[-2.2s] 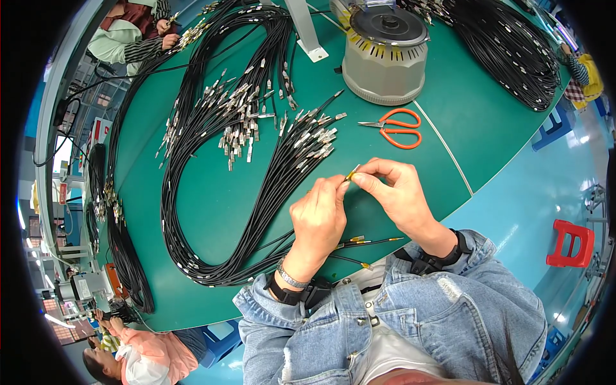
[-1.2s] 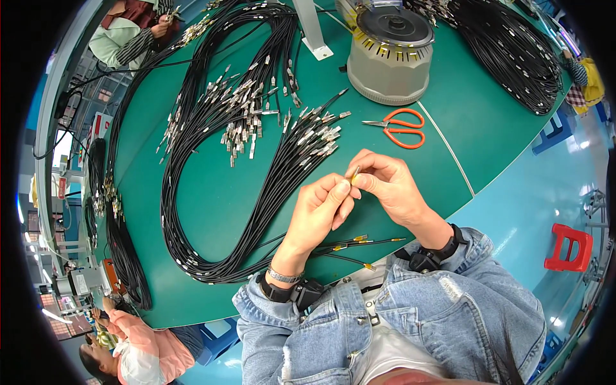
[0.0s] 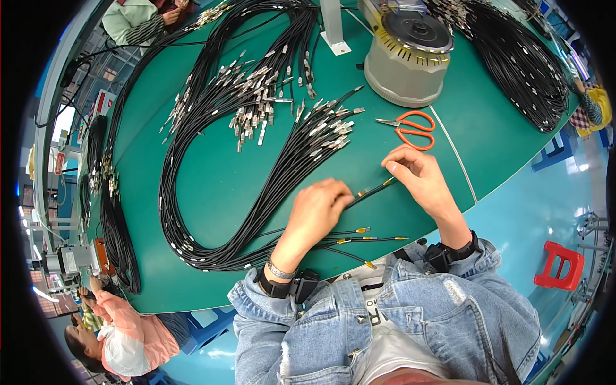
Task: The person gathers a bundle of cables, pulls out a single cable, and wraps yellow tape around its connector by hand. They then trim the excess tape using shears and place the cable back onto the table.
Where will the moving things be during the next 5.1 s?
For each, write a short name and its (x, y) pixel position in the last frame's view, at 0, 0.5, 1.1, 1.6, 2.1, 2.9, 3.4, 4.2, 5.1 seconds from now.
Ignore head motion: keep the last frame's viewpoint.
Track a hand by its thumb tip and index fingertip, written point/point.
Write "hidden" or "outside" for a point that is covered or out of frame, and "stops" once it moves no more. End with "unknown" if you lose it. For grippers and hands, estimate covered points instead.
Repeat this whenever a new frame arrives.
black cable with metal connector: (371, 192) (383, 207) stops
black cable with metal connector: hidden hidden (363, 178) (375, 170) (378, 168) (357, 163) (349, 163) (350, 164) (355, 172)
piece of yellow tape: (389, 182) (397, 201) stops
piece of yellow tape: hidden hidden hidden hidden (465, 39) (444, 81) (357, 162) (356, 159) (357, 172)
left hand: (348, 201)/(344, 194) (306, 180)/(303, 174) (348, 185)/(343, 180) (369, 176)/(365, 172) (373, 175)/(369, 170) (355, 172)/(353, 163) (340, 173)/(341, 164) (345, 173)/(344, 167) (350, 172)/(343, 178)
right hand: (389, 166)/(386, 166) (379, 172)/(377, 172) (418, 141)/(411, 141) (476, 43)/(467, 47) (471, 34)/(465, 45) (451, 87)/(446, 89) (362, 167)/(362, 168) unknown

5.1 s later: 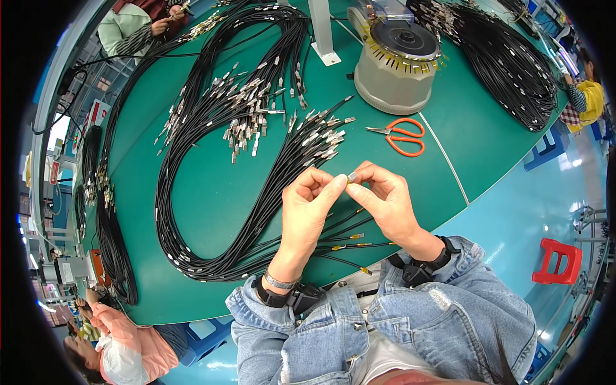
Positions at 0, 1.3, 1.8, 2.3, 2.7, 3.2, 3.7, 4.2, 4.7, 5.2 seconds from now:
black cable with metal connector: (346, 181) (351, 210) (347, 215) (345, 213) (350, 206) (343, 178) (336, 173) (335, 178) (340, 183) (341, 186)
orange-handled shears: (398, 135) (398, 205) (391, 208) (390, 205) (394, 162) (399, 140) stops
piece of yellow tape: (348, 181) (360, 209) (358, 212) (357, 210) (362, 204) (346, 186) (340, 177) (342, 176) (344, 179) (345, 182)
left hand: (342, 182)/(335, 188) (347, 214)/(342, 209) (347, 220)/(338, 218) (347, 218)/(336, 217) (349, 214)/(345, 207) (344, 183)/(356, 169) (338, 175)/(340, 162) (339, 179)/(336, 173) (342, 182)/(340, 186) (337, 185)/(342, 198)
right hand: (352, 187)/(349, 184) (402, 213)/(389, 189) (392, 219)/(377, 204) (392, 216)/(376, 204) (399, 174)/(387, 154) (386, 166)/(382, 143) (353, 186)/(353, 180) (356, 183)/(356, 182) (356, 184)/(356, 185) (353, 188)/(355, 185)

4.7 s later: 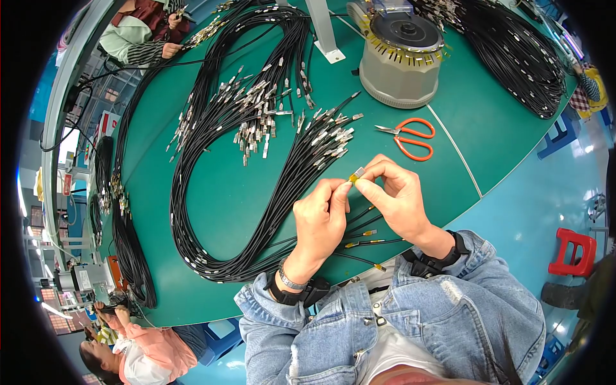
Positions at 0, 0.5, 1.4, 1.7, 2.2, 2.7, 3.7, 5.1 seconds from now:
black cable with metal connector: (349, 182) (350, 186) (353, 185) (357, 193) (361, 215) (361, 215) (361, 215) hidden
black cable with metal connector: hidden hidden hidden hidden hidden (346, 170) (338, 178) (337, 185)
piece of yellow tape: (353, 178) (354, 181) (355, 182) (361, 189) (372, 207) (372, 207) (372, 207) hidden
piece of yellow tape: hidden hidden hidden hidden hidden hidden (354, 176) (341, 180)
left hand: (347, 184)/(345, 187) (342, 187)/(348, 199) (351, 189)/(364, 203) (364, 203)/(359, 200) (311, 194)/(310, 186) (329, 186)/(323, 186) (336, 183)/(333, 180) (339, 191)/(329, 195)
right hand: (360, 185)/(361, 186) (358, 189)/(360, 186) (359, 185)/(357, 191) (366, 192)/(364, 197) (398, 172)/(396, 170) (469, 64)/(463, 60) (364, 175)/(361, 178) unknown

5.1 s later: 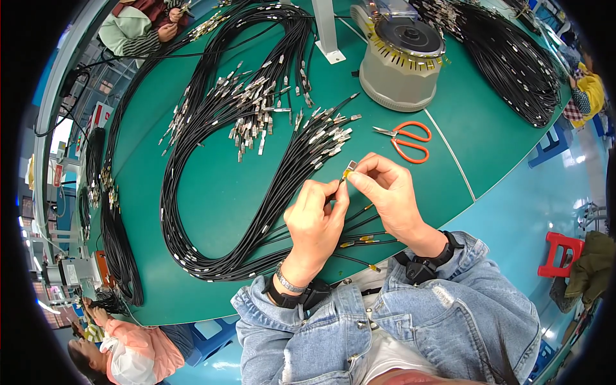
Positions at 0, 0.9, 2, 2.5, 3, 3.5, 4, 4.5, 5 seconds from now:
black cable with metal connector: (343, 179) (345, 180) (333, 178) (338, 179) (338, 182) (332, 182) (338, 186) (341, 192) (362, 210)
piece of yellow tape: (346, 173) (348, 176) (340, 173) (341, 174) (341, 177) (335, 177) (341, 182) (349, 186) (374, 204)
left hand: (344, 185)/(334, 188) (343, 182)/(345, 168) (336, 178)/(333, 170) (336, 179)/(336, 184) (331, 180)/(337, 189) (323, 183)/(335, 197) (336, 180)/(347, 192) (358, 193)/(353, 188) (336, 193)/(334, 182)

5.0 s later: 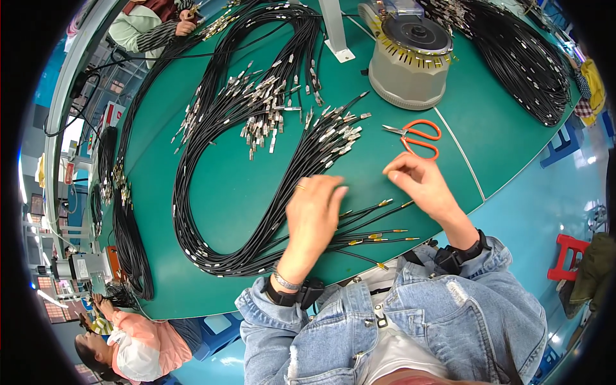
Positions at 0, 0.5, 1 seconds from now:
black cable with metal connector: hidden (344, 152) (381, 166)
left hand: (341, 189)/(339, 178) (303, 175)/(296, 174) (355, 174)/(353, 169)
right hand: (391, 176)/(386, 176) (388, 169)/(385, 170) (439, 98)/(432, 96)

